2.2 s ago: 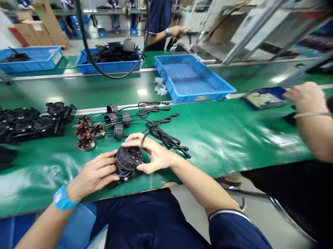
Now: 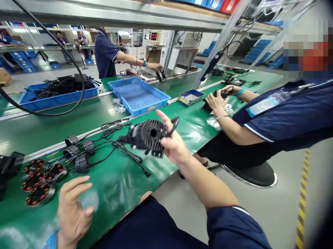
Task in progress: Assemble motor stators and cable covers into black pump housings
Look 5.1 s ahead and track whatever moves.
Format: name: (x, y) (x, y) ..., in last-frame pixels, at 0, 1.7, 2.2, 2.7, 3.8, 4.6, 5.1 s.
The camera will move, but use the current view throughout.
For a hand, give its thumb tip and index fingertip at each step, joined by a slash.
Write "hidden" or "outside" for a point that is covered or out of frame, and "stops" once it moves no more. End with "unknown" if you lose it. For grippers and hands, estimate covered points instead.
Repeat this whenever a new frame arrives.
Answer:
black pump with ribbed cover and cable: (148, 136) (165, 111) stops
copper-wound stator: (40, 196) (40, 196) (40, 196) (36, 194) (30, 204) (66, 218) (67, 215)
black ribbed cover with cable: (82, 163) (82, 163) (82, 163) (76, 176) (98, 180) (113, 220) (113, 215)
copper-wound stator: (56, 174) (56, 174) (56, 174) (56, 174) (63, 178) (68, 176) (68, 176)
left hand: (88, 202)/(87, 186) (108, 183)/(106, 178) (62, 189)/(58, 184) (51, 187)/(49, 186) (52, 168)/(57, 178) outside outside
right hand: (158, 141)/(156, 112) (173, 103)/(181, 105) (123, 153)/(117, 142) (123, 143)/(121, 136) (81, 162)/(92, 170) (74, 219)/(64, 200) (74, 225)/(51, 213)

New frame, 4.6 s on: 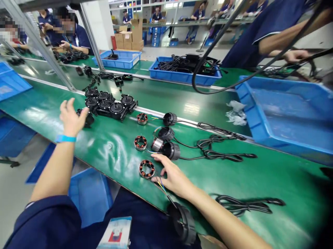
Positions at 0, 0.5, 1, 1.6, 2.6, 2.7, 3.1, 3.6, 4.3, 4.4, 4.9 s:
black pump housing: (86, 118) (84, 133) (115, 151) (197, 199) (203, 193) (203, 192) (208, 194) (195, 189) (193, 197) (192, 197) (196, 202)
copper-wound stator: (147, 169) (148, 168) (167, 180) (203, 200) (202, 193) (202, 193) (209, 194) (195, 189) (191, 195) (190, 196) hidden
black ribbed cover with cable: (182, 221) (181, 216) (188, 237) (199, 246) outside outside (204, 240) outside (230, 182) (226, 182) (215, 199)
left hand: (93, 112)/(80, 102) (76, 133)/(73, 129) unknown
right hand: (153, 178)/(152, 157) (148, 180)/(143, 157) (160, 193)/(164, 168) (191, 210)/(203, 183) (218, 247)/(209, 234) outside/(234, 248) outside outside/(273, 222) (216, 193)/(222, 160) (209, 194)/(218, 162) (202, 213)/(201, 173)

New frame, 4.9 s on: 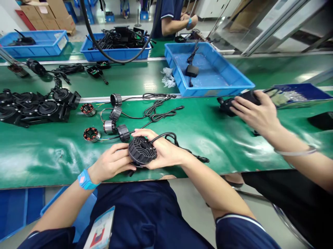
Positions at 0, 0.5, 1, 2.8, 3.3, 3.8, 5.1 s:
black pump housing: (136, 160) (129, 159) (142, 152) (234, 105) (229, 106) stops
black ribbed cover with cable: (142, 150) (132, 150) (134, 151) (244, 102) (243, 100) stops
black pump housing: (48, 110) (48, 110) (48, 110) (48, 110) (48, 110) (46, 107) (65, 159)
black ribbed cover with cable: (123, 133) (123, 133) (123, 133) (123, 133) (123, 133) (123, 153) (117, 158)
left hand: (133, 166)/(135, 160) (123, 160)/(116, 124) (140, 165)/(146, 138) (141, 156)/(147, 149) (71, 110)/(71, 101) (68, 118)/(70, 114) (68, 163)/(69, 151)
right hand: (141, 166)/(134, 136) (135, 167)/(122, 137) (139, 166)/(134, 135) (253, 97)/(260, 95) (164, 132)/(161, 126) (133, 159)/(133, 162) (96, 141)/(99, 139)

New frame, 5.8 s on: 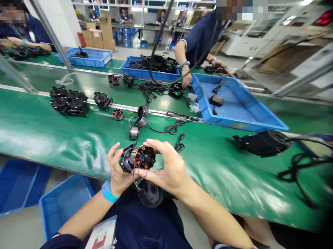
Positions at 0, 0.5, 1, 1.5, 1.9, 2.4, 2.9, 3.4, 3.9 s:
black pump housing: (129, 158) (135, 159) (134, 161) (147, 155) (149, 155) (151, 144) (156, 158) (156, 160) (152, 159)
copper-wound stator: (145, 158) (138, 162) (134, 163) (146, 156) (148, 156) (147, 143) (154, 158) (155, 160) (151, 159)
black ribbed cover with cable: (150, 192) (143, 196) (140, 198) (141, 196) (143, 195) (145, 174) (179, 155) (175, 149) (163, 151)
left hand: (141, 170)/(122, 150) (145, 177)/(125, 145) (147, 176)/(126, 146) (157, 168)/(140, 137) (157, 163)/(142, 137) (154, 146)/(142, 136) (161, 165)/(153, 162) (160, 168)/(152, 162) (155, 173)/(151, 167)
right hand: (135, 173)/(147, 142) (133, 173)/(136, 145) (129, 186)/(134, 153) (136, 179)/(144, 149) (139, 174)/(145, 149) (156, 192)/(141, 174) (176, 173)/(182, 134) (166, 150)/(184, 131) (161, 165)/(165, 135)

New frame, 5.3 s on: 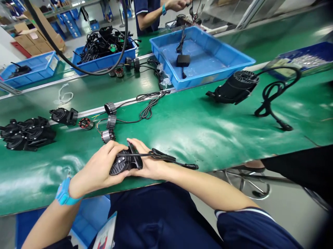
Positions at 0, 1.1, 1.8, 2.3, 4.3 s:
black pump housing: (133, 158) (136, 165) (164, 124) (187, 108) (204, 102)
black ribbed cover with cable: (120, 163) (125, 171) (174, 123) (200, 108) (211, 97)
bunch of stators with cabled covers: (117, 71) (117, 71) (117, 71) (143, 66) (96, 109)
left hand: (129, 171)/(129, 151) (130, 176)/(134, 163) (142, 100)/(138, 84) (146, 71)/(137, 65) (101, 109)/(100, 114)
right hand: (126, 178)/(127, 140) (127, 183)/(130, 146) (172, 121)/(176, 108) (205, 99)/(203, 102) (216, 92)/(224, 87)

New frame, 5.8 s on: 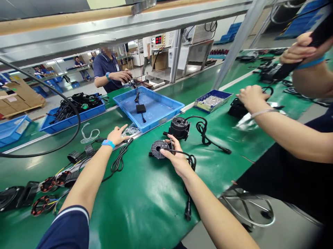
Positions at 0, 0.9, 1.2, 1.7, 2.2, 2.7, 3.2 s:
black pump housing: (158, 151) (158, 152) (159, 151) (159, 158) (156, 145) (155, 144) (157, 145)
black ribbed cover with cable: (161, 149) (160, 150) (161, 146) (163, 154) (158, 139) (156, 138) (159, 139)
crumpled clear plastic scraps: (131, 130) (93, 122) (95, 125) stops
left hand: (129, 137)/(126, 126) (100, 131)/(94, 130) (99, 154)/(94, 150) (134, 226)/(139, 192) outside/(156, 224) outside/(156, 224) outside/(155, 224)
right hand: (161, 149)/(168, 136) (159, 151)/(167, 137) (162, 145)/(167, 136) (164, 150)/(165, 142) (159, 134)/(161, 132) (156, 135)/(162, 130) (160, 134)/(163, 131)

